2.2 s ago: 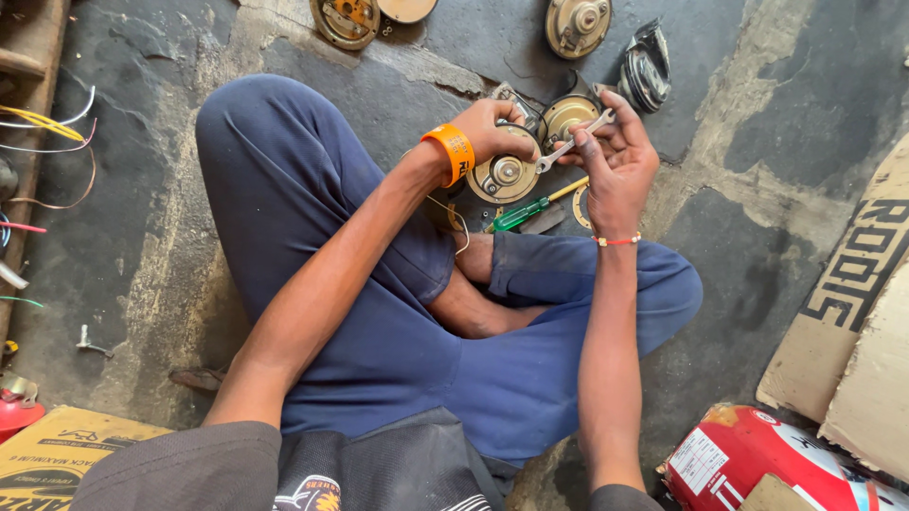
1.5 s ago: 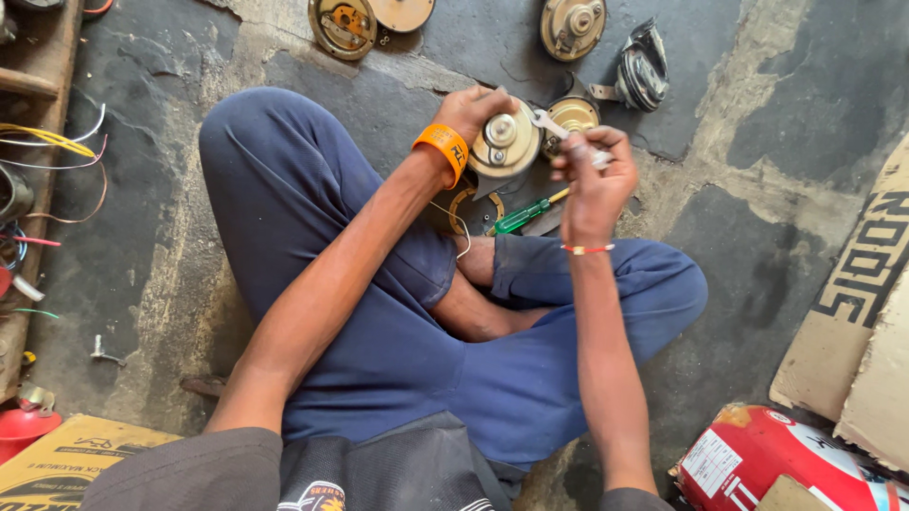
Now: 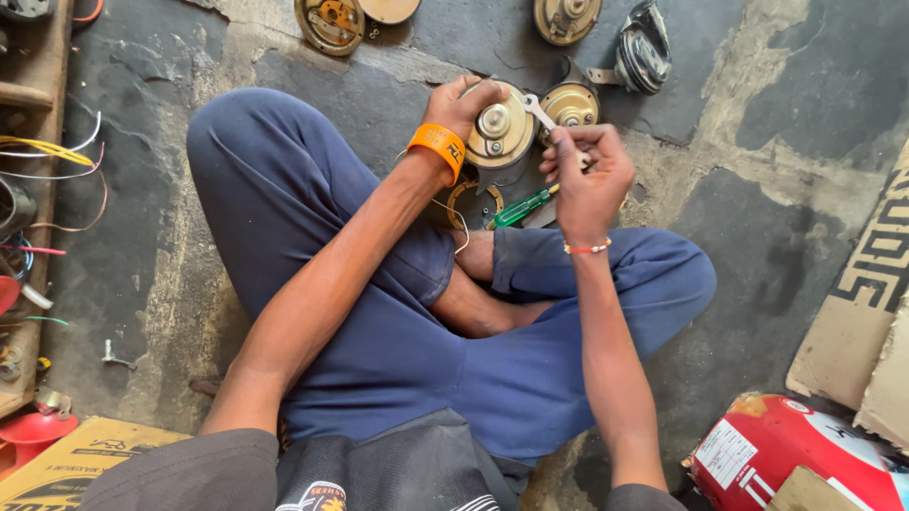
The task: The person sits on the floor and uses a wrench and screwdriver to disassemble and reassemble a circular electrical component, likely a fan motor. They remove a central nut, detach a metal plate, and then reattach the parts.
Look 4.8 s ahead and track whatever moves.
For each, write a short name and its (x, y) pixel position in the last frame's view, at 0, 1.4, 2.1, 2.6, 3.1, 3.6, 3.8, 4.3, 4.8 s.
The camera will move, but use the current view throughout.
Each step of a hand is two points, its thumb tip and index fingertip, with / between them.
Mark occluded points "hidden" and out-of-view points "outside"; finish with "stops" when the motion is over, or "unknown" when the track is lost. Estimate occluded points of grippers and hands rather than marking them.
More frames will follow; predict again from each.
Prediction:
round brass disc horn: (497, 126) (500, 143) (504, 153) (501, 165) (499, 159) (498, 141) (498, 126) (504, 154) (501, 163)
small silver open-end wrench: (554, 128) (577, 132) (606, 130) (574, 132) (575, 128) (574, 125) (561, 126) (594, 128) (575, 132)
left hand: (499, 90)/(498, 92) (513, 111)/(515, 115) (522, 128)/(511, 127) (527, 153)/(508, 142) (522, 136)/(505, 129) (507, 108)/(500, 108) (499, 88)/(496, 93) (524, 133)/(507, 126) (527, 148)/(504, 134)
right hand: (560, 131)/(564, 137) (586, 127)/(567, 128) (620, 115)/(608, 103) (588, 112)/(596, 89) (589, 111)/(596, 103) (594, 117)/(598, 122) (576, 130)/(578, 134) (606, 108)/(619, 91) (578, 115)/(592, 77)

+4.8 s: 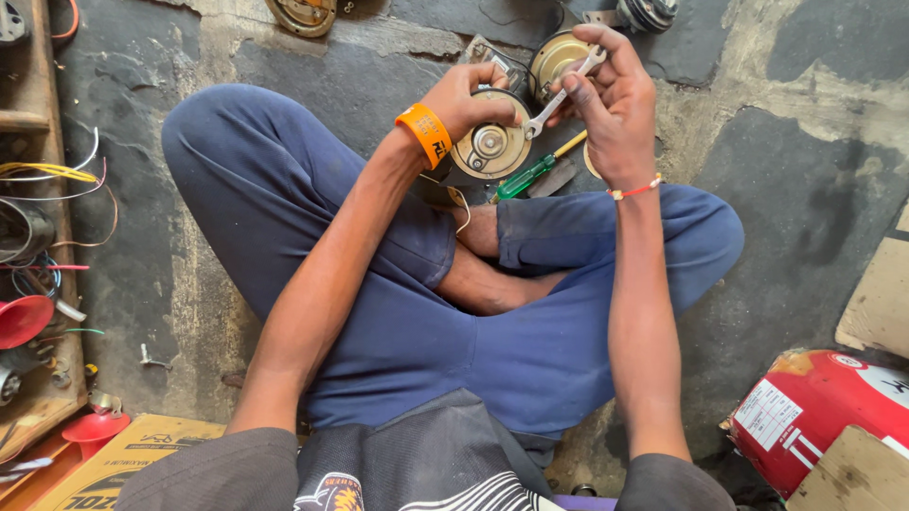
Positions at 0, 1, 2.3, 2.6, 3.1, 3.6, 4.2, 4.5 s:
round brass disc horn: (490, 136) (494, 116) (471, 80) (497, 110) (496, 125) (495, 131) (491, 116) (487, 96)
small silver open-end wrench: (564, 92) (583, 76) (534, 83) (608, 61) (597, 69) (572, 82) (574, 75) (562, 79)
left hand: (516, 116)/(490, 103) (505, 83)/(491, 86) (453, 37)/(457, 52) (503, 77)/(487, 79) (512, 100)/(491, 87) (520, 111)/(493, 95) (500, 81)/(481, 83) (480, 56)/(469, 67)
right hand: (564, 74)/(578, 26) (602, 62)/(626, 45) (536, 92)/(551, 94) (609, 72)/(616, 62) (610, 52)/(626, 31) (579, 63)/(602, 35) (582, 60)/(606, 45) (571, 73)/(578, 73)

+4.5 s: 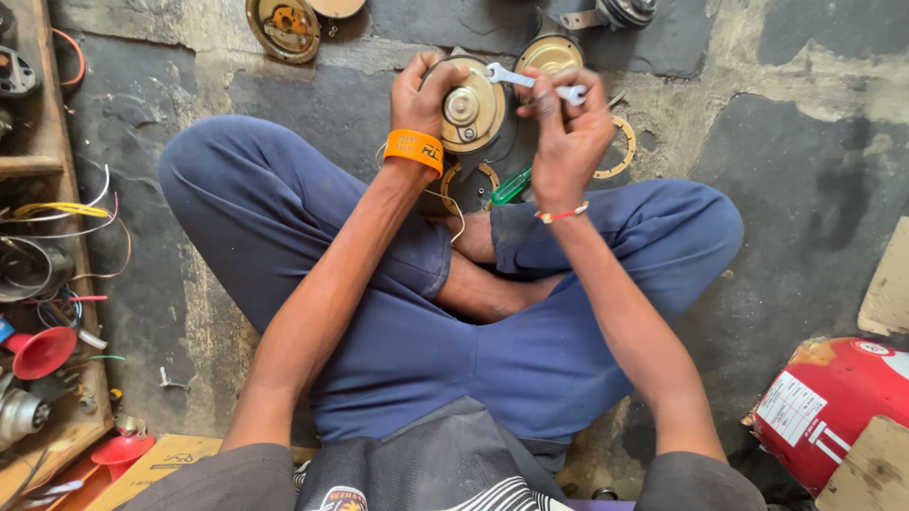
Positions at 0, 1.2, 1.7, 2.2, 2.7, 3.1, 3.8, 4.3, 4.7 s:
round brass disc horn: (467, 106) (479, 133) (473, 107) (487, 123) (483, 127) (480, 118) (480, 106) (484, 104) (502, 100)
small silver open-end wrench: (535, 84) (535, 74) (543, 72) (564, 66) (548, 78) (548, 76) (587, 68) (528, 116) (531, 121)
left hand: (457, 68)/(447, 80) (494, 106)/(472, 98) (468, 74)/(461, 81) (497, 95)/(475, 89) (498, 95)/(477, 91) (486, 79)/(464, 82) (480, 66)/(461, 71) (472, 53)/(483, 62) (480, 58)/(508, 52)
right hand: (543, 78)/(552, 76) (541, 64)/(553, 18) (563, 58)/(585, 47) (586, 46)/(610, 4) (560, 58)/(580, 31) (561, 55)/(584, 43) (614, 55)/(625, 50) (529, 83)/(519, 104) (536, 82)/(517, 88)

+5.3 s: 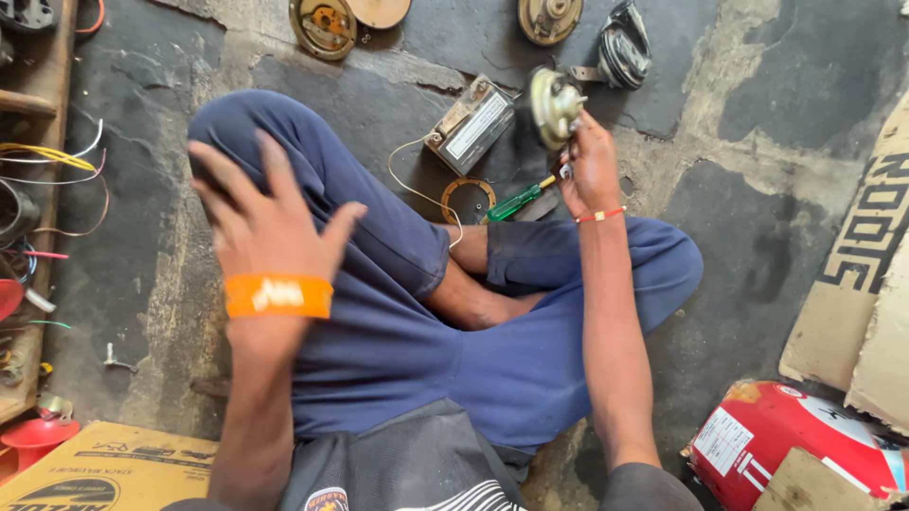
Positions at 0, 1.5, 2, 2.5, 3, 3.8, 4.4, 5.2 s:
round brass disc horn: (551, 109) (465, 93) (476, 101) (479, 108) stops
small silver open-end wrench: (567, 160) (499, 162) stops
left hand: (360, 196)/(255, 120) (469, 91)/(468, 67) (488, 101)/(480, 74) (498, 114)/(480, 81) (498, 114)/(481, 84) (502, 149)/(480, 77) stops
right hand: (575, 115)/(560, 107) (513, 176)/(502, 168) (524, 140)/(522, 126) (509, 137)/(513, 127) (512, 138)/(514, 127) (522, 136)/(522, 124) stops

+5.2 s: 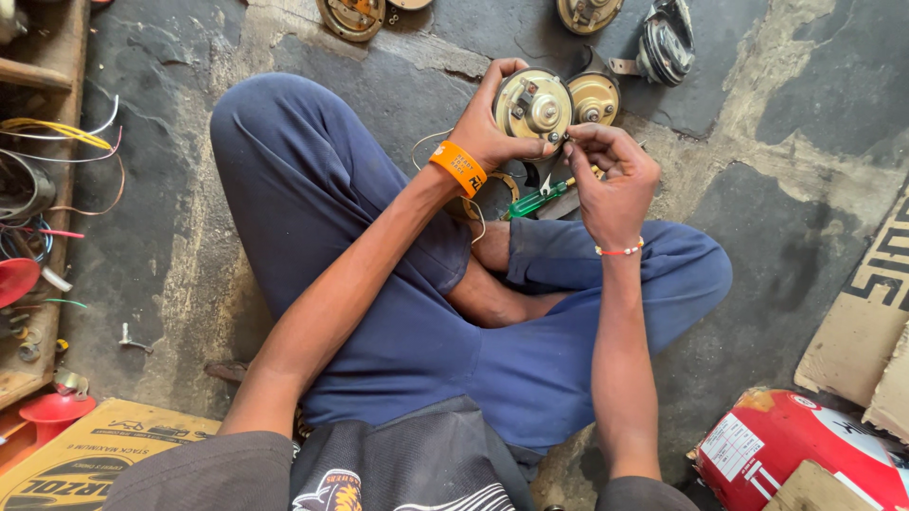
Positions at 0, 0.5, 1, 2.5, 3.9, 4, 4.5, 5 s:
left hand: (550, 152)/(530, 71) (550, 153)/(530, 73) (545, 148)/(526, 71) (543, 131)/(525, 54) (550, 145)/(529, 63) (552, 147)/(530, 64) (558, 163)/(546, 59) (551, 156)/(542, 52)
right hand: (570, 145)/(578, 129) (568, 140)/(576, 131) (570, 140)/(575, 127) (590, 160)/(592, 122) (571, 135)/(584, 125) (573, 136)/(585, 123) (576, 139)/(594, 126) (569, 142)/(584, 128)

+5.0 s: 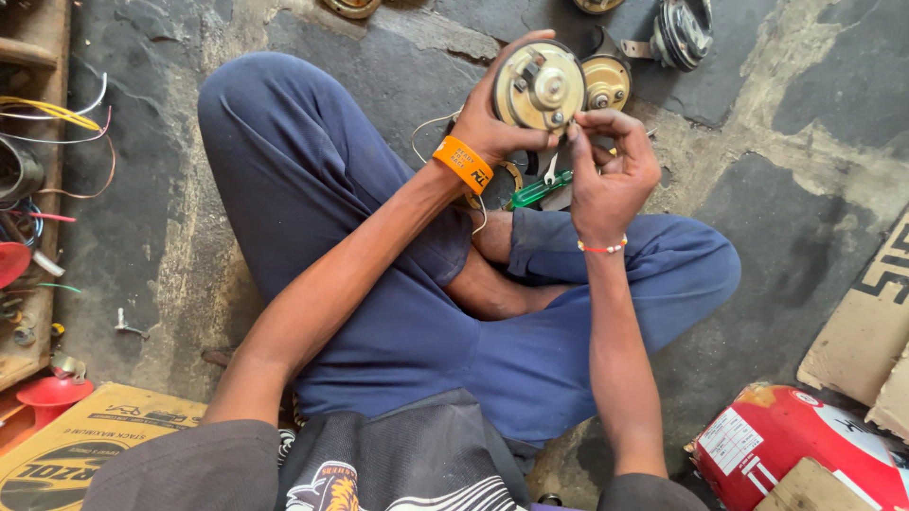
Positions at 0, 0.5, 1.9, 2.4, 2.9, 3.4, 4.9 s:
left hand: (556, 145)/(548, 34) (547, 136)/(536, 35) (551, 140)/(538, 42) (551, 144)/(545, 45) (552, 147)/(549, 46) (553, 148)/(548, 48) (559, 152)/(557, 52)
right hand: (575, 130)/(591, 116) (562, 133)/(589, 101) (570, 126)/(603, 105) (572, 127)/(607, 97) (572, 131)/(598, 104) (575, 130)/(595, 112) (584, 136)/(587, 126)

